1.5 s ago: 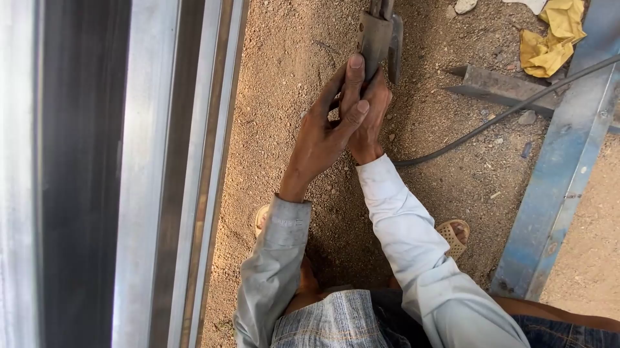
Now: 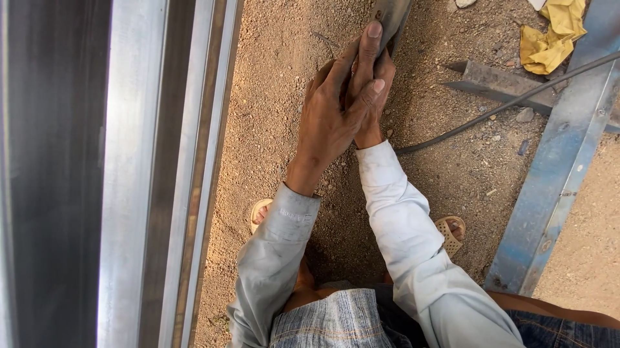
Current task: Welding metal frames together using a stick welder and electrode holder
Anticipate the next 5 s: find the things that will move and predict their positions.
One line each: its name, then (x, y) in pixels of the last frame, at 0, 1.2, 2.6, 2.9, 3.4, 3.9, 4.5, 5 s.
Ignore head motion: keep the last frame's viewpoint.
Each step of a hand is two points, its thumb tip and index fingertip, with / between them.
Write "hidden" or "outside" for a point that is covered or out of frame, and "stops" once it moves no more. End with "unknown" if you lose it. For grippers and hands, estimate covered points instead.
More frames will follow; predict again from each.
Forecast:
right hand: (369, 36)/(356, 52) (373, 34)/(362, 60) (372, 37)/(361, 55) (369, 36)/(361, 63) stops

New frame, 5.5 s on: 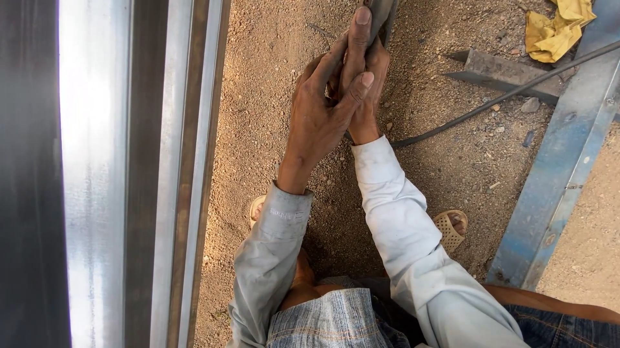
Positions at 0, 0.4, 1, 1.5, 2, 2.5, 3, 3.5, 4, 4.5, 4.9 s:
right hand: (356, 29)/(344, 51) (361, 27)/(352, 57) (356, 32)/(345, 34) (362, 26)/(351, 55) (358, 29)/(349, 54) (352, 34)/(348, 26) (354, 28)/(347, 52) (359, 26)/(348, 54) (358, 36)/(352, 59) (358, 27)/(349, 56) (364, 31)/(359, 60)

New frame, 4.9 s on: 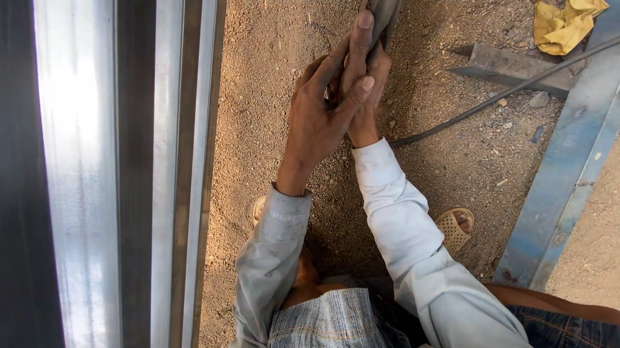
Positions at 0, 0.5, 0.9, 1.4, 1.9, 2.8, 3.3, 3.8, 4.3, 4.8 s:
right hand: (359, 30)/(356, 60) (354, 30)/(353, 56) (356, 29)/(350, 55) (356, 23)/(343, 40) (357, 25)/(350, 52) (355, 24)/(351, 55) (361, 40)/(350, 64) (361, 30)/(351, 52) (360, 22)/(349, 41) (364, 27)/(356, 52)

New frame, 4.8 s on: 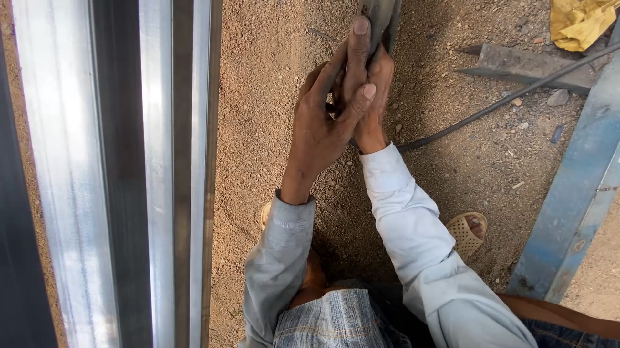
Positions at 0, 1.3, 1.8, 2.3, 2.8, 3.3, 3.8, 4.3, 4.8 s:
left hand: (369, 89)/(347, 37) (371, 98)/(346, 48) (369, 100)/(345, 49) (367, 101)/(345, 49) (373, 102)/(347, 49) stops
right hand: (358, 35)/(353, 60) (356, 41)/(357, 66) (355, 41)/(349, 61) (351, 41)/(349, 64) (357, 39)/(359, 66) (359, 42)/(352, 66) (354, 39)/(353, 68) (359, 40)/(359, 69) (362, 39)/(363, 68)

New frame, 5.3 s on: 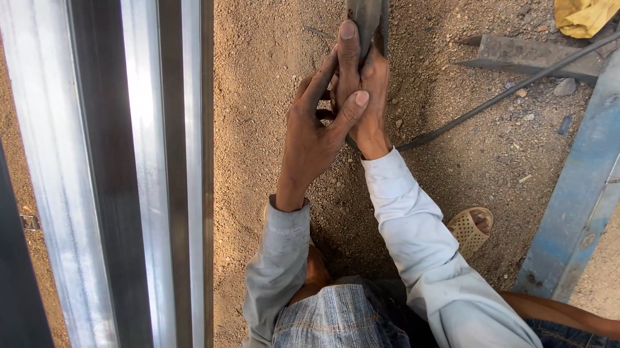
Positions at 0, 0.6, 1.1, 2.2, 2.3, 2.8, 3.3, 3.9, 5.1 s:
right hand: (343, 39)/(346, 60) (345, 37)/(345, 64) (343, 38)/(338, 50) (343, 36)/(344, 57) (344, 38)/(341, 57) (343, 35)/(347, 59) (339, 39)/(339, 57) (339, 38)/(337, 47) (343, 35)/(339, 51)

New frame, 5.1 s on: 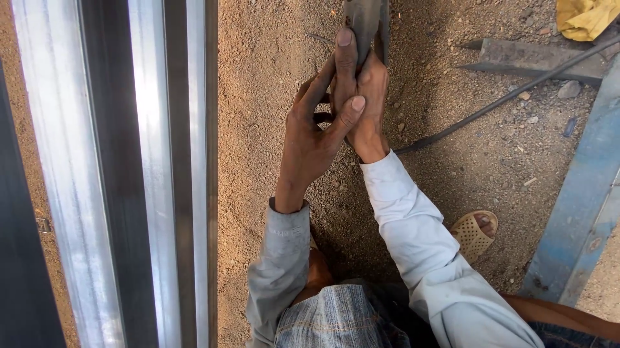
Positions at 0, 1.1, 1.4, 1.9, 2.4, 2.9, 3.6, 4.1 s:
right hand: (342, 43)/(340, 58) (343, 40)/(342, 60) (338, 41)/(339, 57) (341, 44)/(340, 51) (334, 43)/(337, 54) (337, 45)/(337, 50) (333, 42)/(332, 50) (343, 52)/(338, 73)

